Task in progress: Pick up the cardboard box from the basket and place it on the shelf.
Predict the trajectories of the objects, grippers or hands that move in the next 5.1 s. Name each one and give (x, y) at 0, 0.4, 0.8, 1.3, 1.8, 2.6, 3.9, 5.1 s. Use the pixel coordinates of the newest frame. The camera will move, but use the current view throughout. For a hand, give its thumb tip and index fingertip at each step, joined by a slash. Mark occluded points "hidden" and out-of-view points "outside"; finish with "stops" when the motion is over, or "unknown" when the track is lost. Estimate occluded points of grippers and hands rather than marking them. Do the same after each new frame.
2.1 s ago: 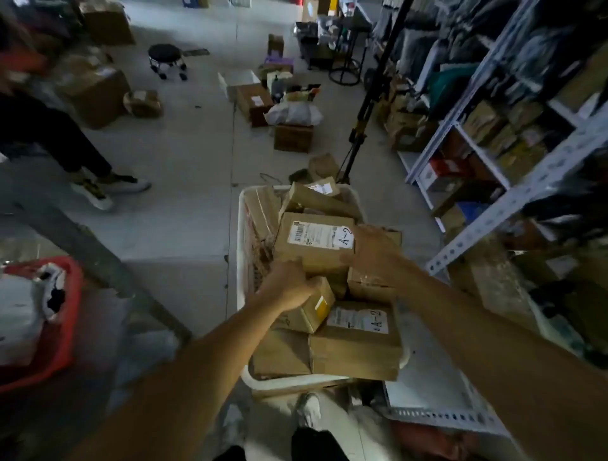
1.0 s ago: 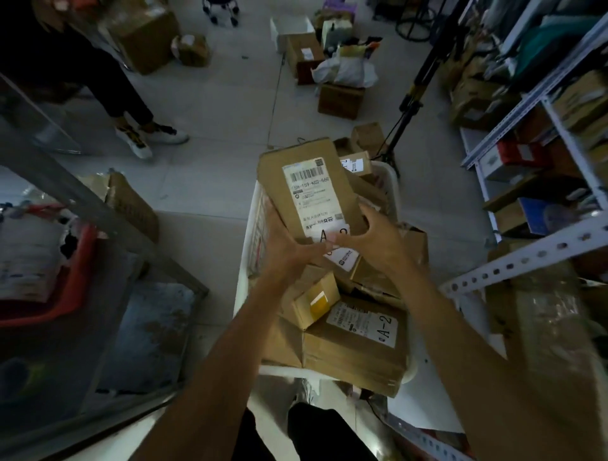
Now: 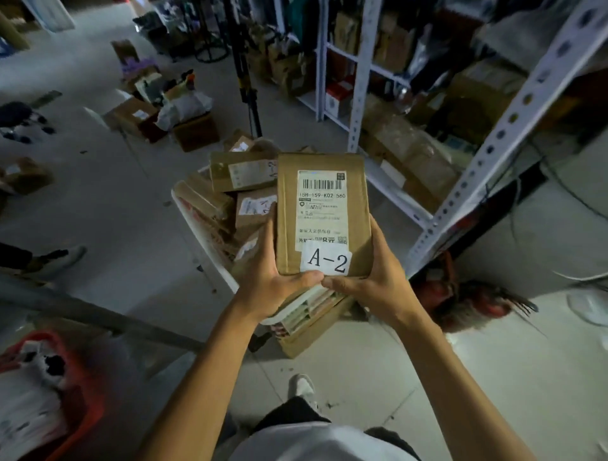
cardboard box with barcode label and A-2 sticker: (323, 216) (548, 352) outside outside hidden hidden hidden hidden
left hand: (319, 275)/(284, 208) (443, 374)/(417, 275) outside outside unknown
right hand: (320, 280)/(352, 207) (448, 375)/(497, 295) outside outside unknown

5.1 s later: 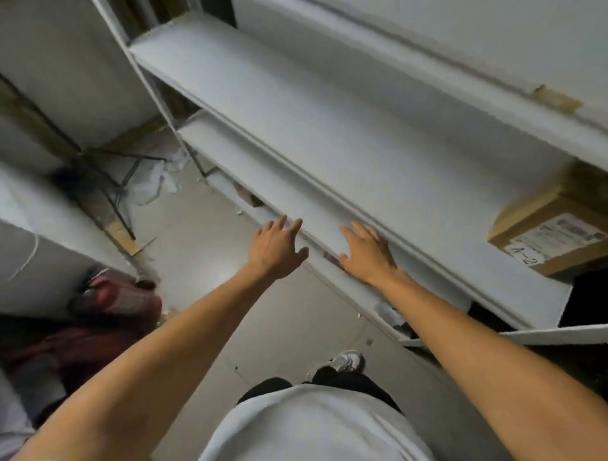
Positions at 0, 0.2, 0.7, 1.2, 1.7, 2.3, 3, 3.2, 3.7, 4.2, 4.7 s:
left hand: (307, 248)/(299, 218) (205, 280)/(192, 254) outside outside outside outside outside outside outside outside outside
right hand: (340, 253)/(343, 224) (245, 269)/(237, 241) (1, 410)/outside outside outside outside outside outside outside outside outside

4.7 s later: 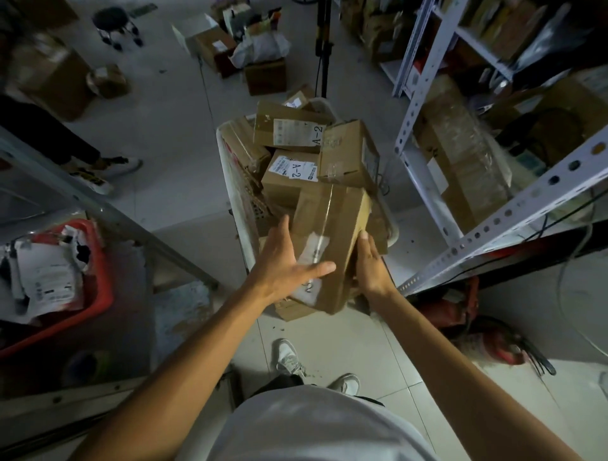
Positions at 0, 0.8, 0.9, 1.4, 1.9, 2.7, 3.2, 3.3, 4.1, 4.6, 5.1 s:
taped cardboard box with torn label: (328, 245) (377, 254) (389, 262) (498, 401) outside hidden hidden hidden hidden hidden hidden
left hand: (335, 266)/(292, 214) (357, 320)/(344, 243) (365, 325)/(360, 246) (423, 436)/(463, 342) outside unknown
right hand: (361, 229)/(353, 228) (362, 320)/(399, 254) (371, 326)/(411, 262) (434, 430)/(526, 420) outside unknown

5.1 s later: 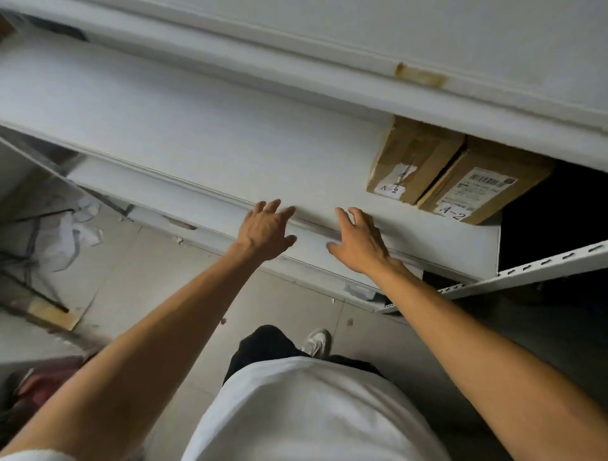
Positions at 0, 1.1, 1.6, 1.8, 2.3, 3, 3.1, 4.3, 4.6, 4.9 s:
left hand: (295, 237)/(291, 204) outside outside outside outside outside outside outside outside outside
right hand: (327, 242)/(340, 207) outside outside outside outside outside outside outside outside outside

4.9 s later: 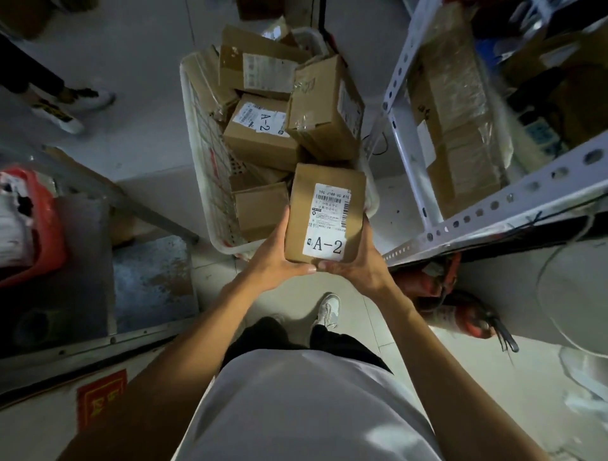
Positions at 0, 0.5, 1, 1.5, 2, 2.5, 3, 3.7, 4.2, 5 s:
cardboard box with A-2 at label bottom: (325, 215) (320, 265) outside outside outside outside outside outside outside hidden
left hand: (313, 271)/(287, 206) (289, 305)/(293, 230) outside/(463, 409) outside outside outside outside outside outside (415, 423)/(446, 380)
right hand: (317, 268)/(349, 214) (280, 310)/(339, 274) outside outside outside outside outside outside outside outside

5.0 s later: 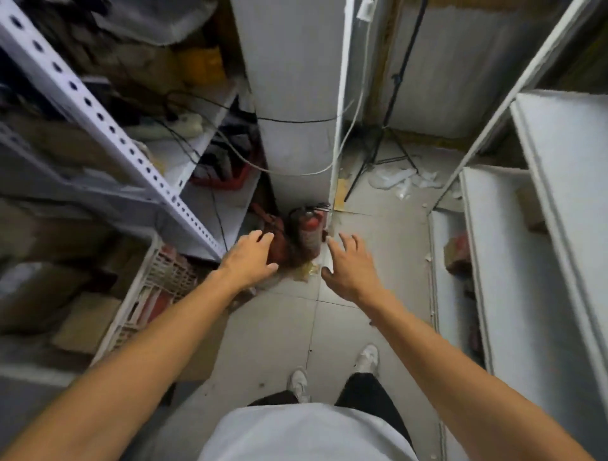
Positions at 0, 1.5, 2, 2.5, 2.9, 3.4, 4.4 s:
cardboard box with A-2 at label top: (43, 233) (43, 233) (62, 185) (58, 197) (49, 210) (77, 233) (366, 224)
left hand: (277, 263)/(269, 232) (65, 255)/(39, 245) (74, 182)/(43, 166) (59, 201)/(44, 214) (75, 240)/(43, 228) (111, 274)/(70, 263) (350, 267)/(338, 216)
right hand: (321, 267)/(329, 236) (79, 245)/(95, 234) (94, 227)/(103, 214) (84, 206)/(110, 209) (95, 228)/(92, 201) (108, 253)/(105, 210) (355, 263)/(402, 220)

